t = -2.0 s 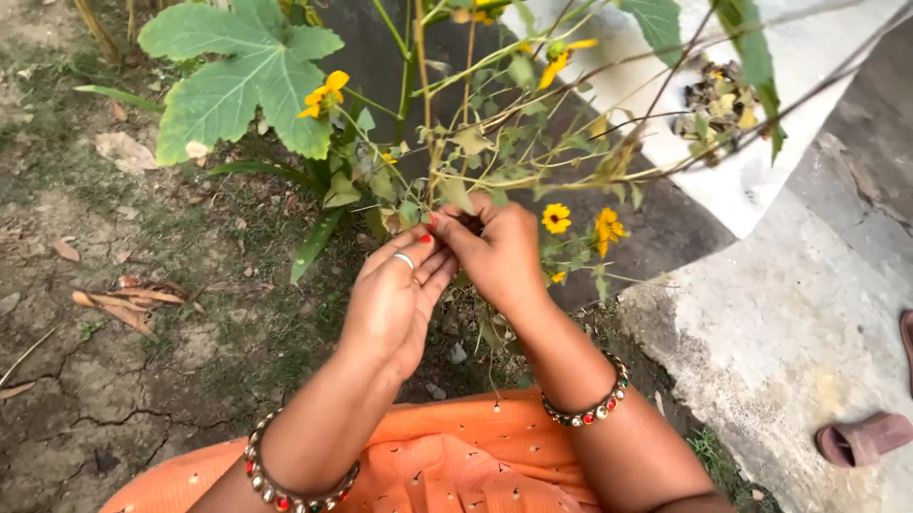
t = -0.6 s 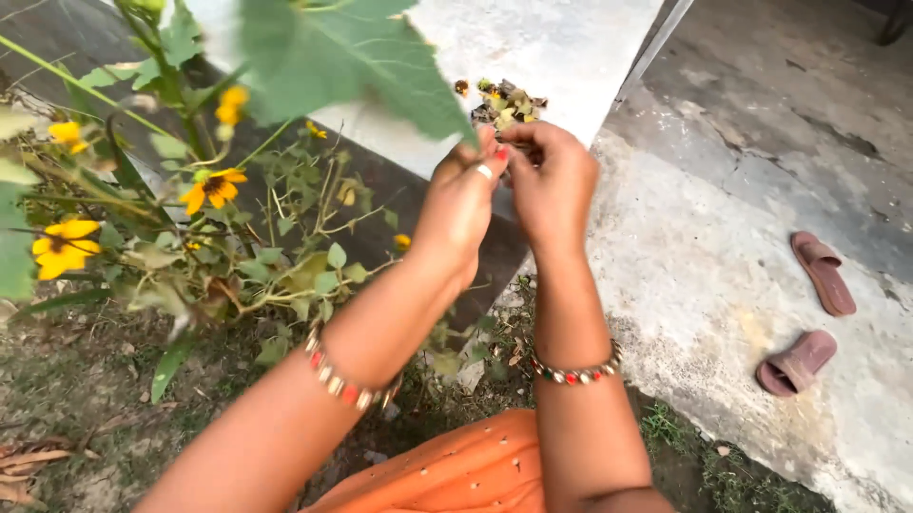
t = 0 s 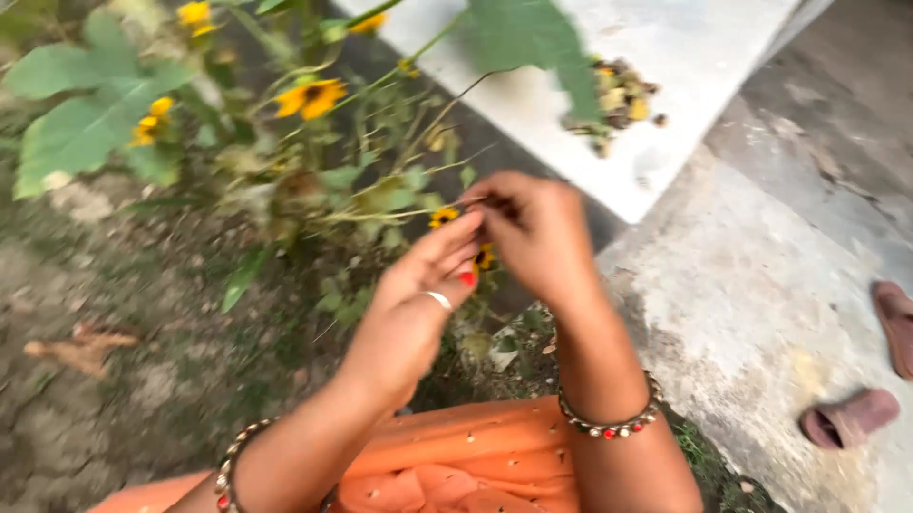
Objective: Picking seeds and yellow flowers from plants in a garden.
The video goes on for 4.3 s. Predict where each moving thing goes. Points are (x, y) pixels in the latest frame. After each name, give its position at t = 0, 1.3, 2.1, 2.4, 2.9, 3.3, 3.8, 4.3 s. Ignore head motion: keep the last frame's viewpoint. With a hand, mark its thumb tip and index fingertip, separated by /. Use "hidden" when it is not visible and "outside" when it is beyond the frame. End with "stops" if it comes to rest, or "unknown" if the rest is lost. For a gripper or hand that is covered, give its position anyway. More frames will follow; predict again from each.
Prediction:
yellow-flowered plant: (335, 178) (369, 195) (352, 185) (338, 157) (263, 180) (263, 180) (297, 215) (347, 198)
small withered yellow-green leaf: hidden (326, 275) (327, 270) (398, 258) hidden hidden hidden hidden
left hand: (469, 280)/(478, 216) (309, 279)/(314, 260) (311, 287)/(317, 250) (374, 278)/(389, 240) (541, 138)/(548, 122) (461, 187)/(482, 161) (259, 303)/(273, 315) (287, 296)/(296, 280)
right hand: (485, 211)/(469, 198) (336, 261)/(330, 267) (325, 269)/(313, 259) (398, 266)/(381, 252) (548, 145)/(549, 117) (514, 143)/(521, 117) (313, 335)/(291, 326) (334, 299)/(326, 291)

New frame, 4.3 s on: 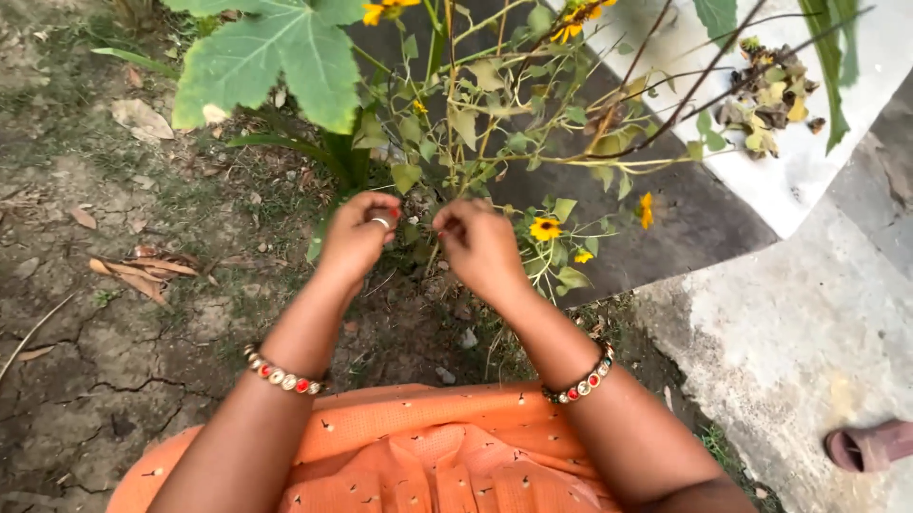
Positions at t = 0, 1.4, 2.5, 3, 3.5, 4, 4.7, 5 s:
yellow-flowered plant: (478, 128) (455, 123) (441, 110) (436, 127) (452, 139) (446, 128) (442, 114) (419, 112)
left hand: (389, 220)/(399, 205) (406, 216)/(420, 211) (408, 210)/(420, 194) (390, 208)/(398, 190) (410, 216)/(411, 201) (422, 208)/(422, 196) (429, 216)/(437, 199) (487, 214)/(506, 192)
right hand: (446, 237)/(440, 227) (418, 209)/(415, 212) (433, 203)/(428, 203) (427, 214)/(416, 203) (424, 206)/(417, 208) (429, 206)/(419, 201) (504, 187)/(499, 185) (500, 204)/(492, 193)

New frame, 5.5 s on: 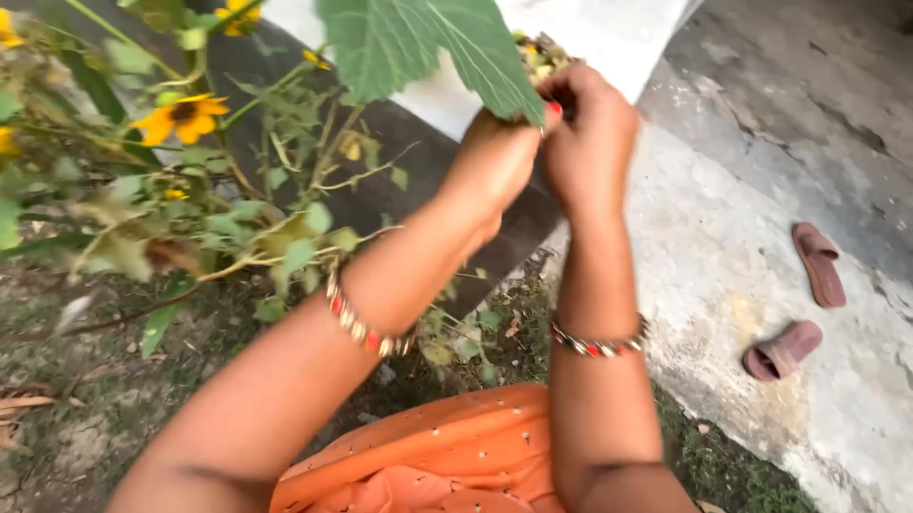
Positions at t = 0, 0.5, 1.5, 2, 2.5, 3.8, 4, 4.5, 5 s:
yellow-flowered plant: (228, 207) (228, 207) (203, 166) (161, 180) (185, 148) (257, 219) (258, 222) (267, 222) (277, 212)
left hand: (555, 111)/(552, 96) (427, 196)/(445, 173) (266, 259)/(283, 239) (347, 309)/(361, 288) (290, 234)/(286, 183) (356, 249)/(373, 248) (354, 261)/(368, 260) (339, 260)/(353, 258) (319, 243)/(337, 238)
right hand: (542, 104)/(541, 90) (498, 153)/(496, 140) (308, 223)/(303, 226) (275, 228)/(264, 209) (375, 225)/(359, 210) (386, 270)/(381, 257) (369, 273)/(361, 267) (370, 269)/(363, 263) (390, 235)/(377, 233)

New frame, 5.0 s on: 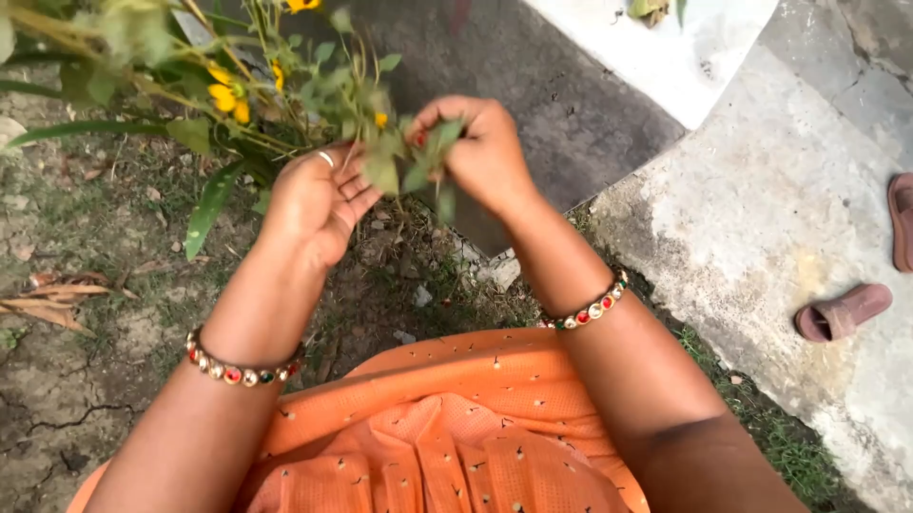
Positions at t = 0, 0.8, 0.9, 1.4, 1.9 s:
yellow-flowered plant: (292, 100) outside stops
dried brown leaf: hidden (486, 151) (503, 122) outside (613, 20)
left hand: (348, 152)/(368, 147) (478, 182)/(500, 166) (517, 149)/(544, 161) outside (369, 190)/(383, 138)
right hand: (427, 143)/(412, 140) (509, 139)/(492, 103) (557, 72)/(551, 43) outside (456, 164)/(445, 157)

